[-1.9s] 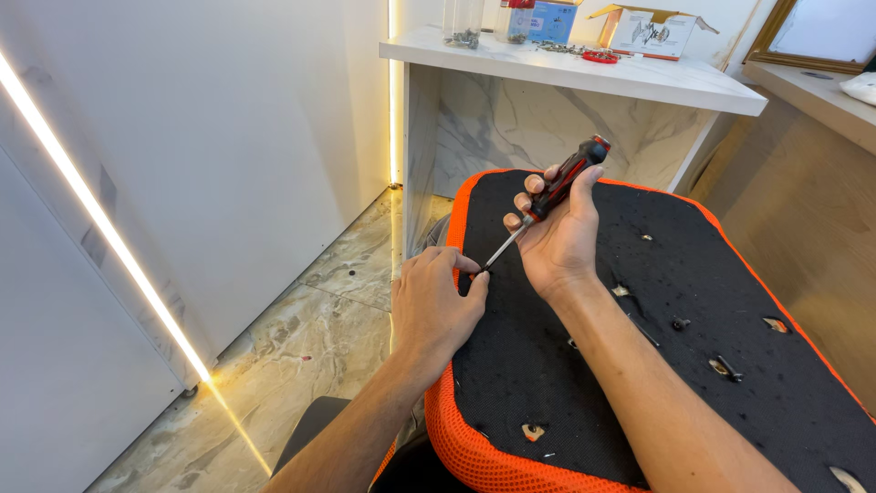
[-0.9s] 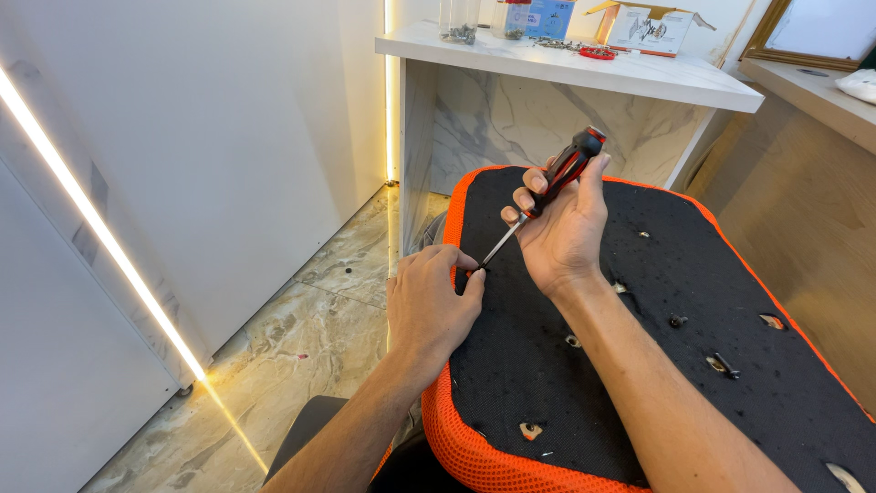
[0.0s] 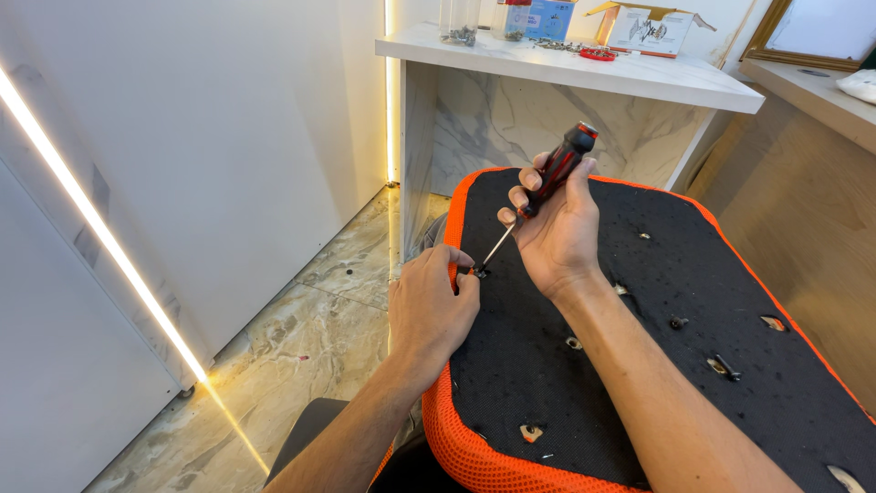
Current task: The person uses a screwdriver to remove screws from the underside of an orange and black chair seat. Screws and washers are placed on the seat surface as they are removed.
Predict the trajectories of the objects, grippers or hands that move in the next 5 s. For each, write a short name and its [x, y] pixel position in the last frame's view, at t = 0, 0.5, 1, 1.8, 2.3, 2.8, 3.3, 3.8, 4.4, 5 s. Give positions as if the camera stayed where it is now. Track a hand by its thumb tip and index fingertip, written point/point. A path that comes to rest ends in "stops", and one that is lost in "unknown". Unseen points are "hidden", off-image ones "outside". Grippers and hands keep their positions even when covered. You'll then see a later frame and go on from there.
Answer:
left hand: [464, 277]/[465, 269] [458, 273]/[470, 271] [460, 276]/[471, 272] [513, 301]/[465, 247] [512, 301]/[463, 248] [508, 297]/[452, 246] [444, 281]/[459, 285] [433, 262]/[460, 248] [467, 273]/[482, 248] [447, 262]/[446, 243]
right hand: [596, 153]/[540, 166] [601, 155]/[544, 165] [594, 153]/[541, 162] [599, 154]/[546, 163] [597, 154]/[546, 169] [603, 152]/[542, 162] [606, 155]/[549, 170] [589, 152]/[536, 155] [598, 155]/[554, 166] [555, 178]/[549, 175]

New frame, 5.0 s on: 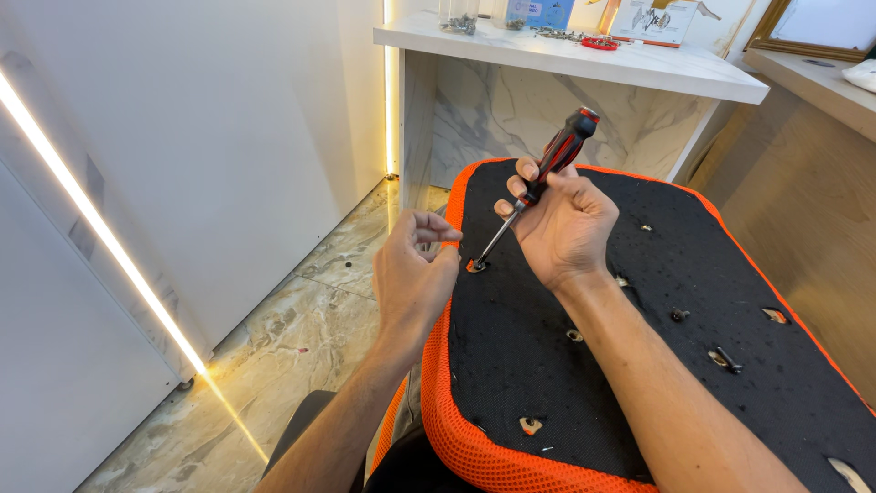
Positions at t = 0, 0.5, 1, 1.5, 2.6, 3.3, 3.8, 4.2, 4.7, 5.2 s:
left hand: [446, 253]/[445, 233] [477, 275]/[472, 263] [478, 274]/[474, 261] [477, 272]/[474, 259] [483, 276]/[477, 252] [495, 278]/[447, 236] [495, 275]/[453, 234] [495, 275]/[474, 244] [484, 273]/[470, 255] [483, 274]/[471, 261]
right hand: [557, 166]/[551, 163] [594, 141]/[543, 149] [605, 140]/[547, 150] [601, 139]/[554, 156] [607, 140]/[550, 148] [603, 138]/[543, 144] [591, 137]/[545, 143] [604, 139]/[552, 151] [606, 139]/[549, 148] [610, 140]/[552, 156]

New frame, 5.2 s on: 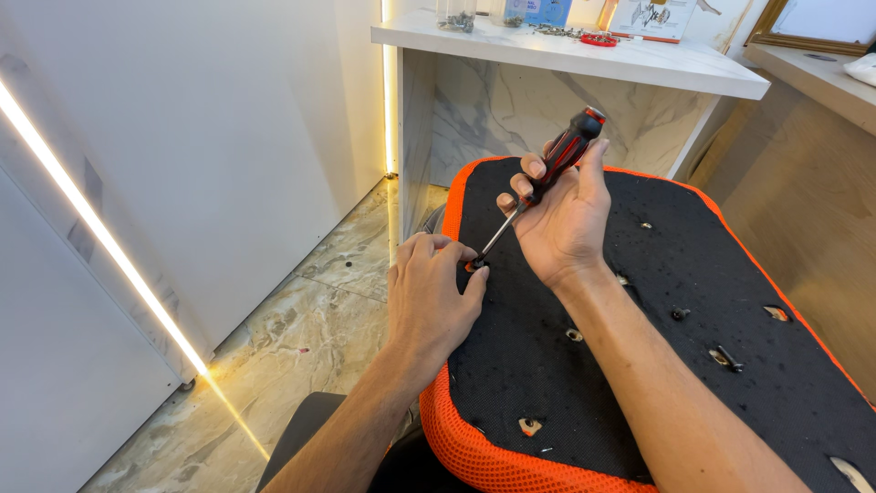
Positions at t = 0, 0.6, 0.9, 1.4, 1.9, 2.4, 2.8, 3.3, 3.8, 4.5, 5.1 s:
right hand: [609, 141]/[552, 157] [601, 135]/[545, 149] [606, 143]/[551, 151] [614, 141]/[554, 154] [602, 135]/[557, 152] [603, 138]/[550, 145] [611, 143]/[549, 152] [603, 138]/[549, 146] [599, 141]/[552, 149] [597, 136]/[546, 139] [544, 188]/[554, 157]

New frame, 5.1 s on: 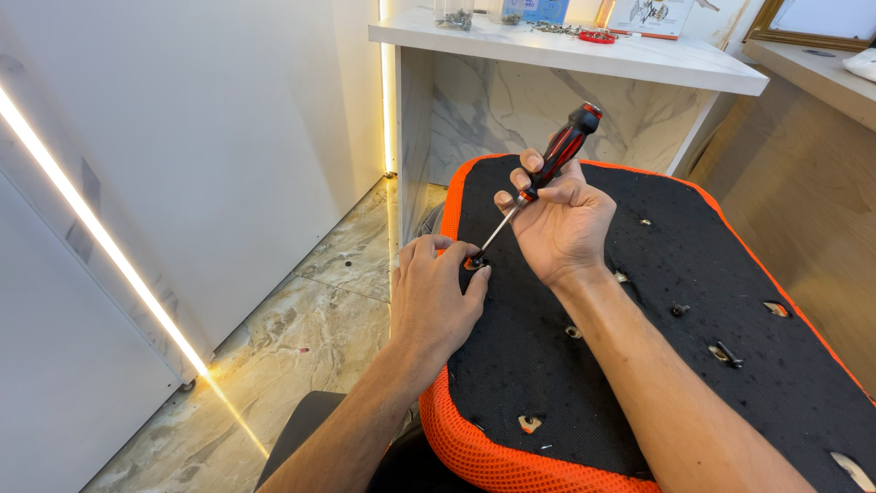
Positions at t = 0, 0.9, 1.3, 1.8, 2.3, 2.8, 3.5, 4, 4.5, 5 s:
right hand: [543, 185]/[553, 154] [599, 135]/[549, 150] [593, 132]/[544, 151] [596, 129]/[539, 152] [590, 135]/[548, 144] [605, 137]/[550, 142] [602, 133]/[550, 141] [610, 134]/[550, 143] [601, 132]/[544, 141] [613, 127]/[550, 142]

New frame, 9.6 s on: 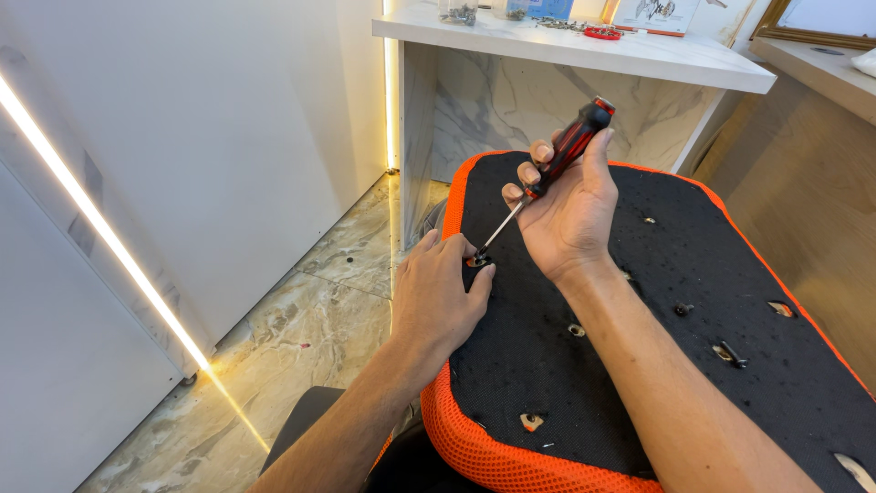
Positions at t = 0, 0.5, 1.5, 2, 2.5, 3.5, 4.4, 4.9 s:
left hand: [490, 271]/[469, 265] [489, 267]/[471, 245] [485, 262]/[476, 252] [487, 262]/[477, 253] [484, 258]/[478, 247] [474, 264]/[469, 256] [462, 261]/[476, 249] [451, 261]/[469, 256]

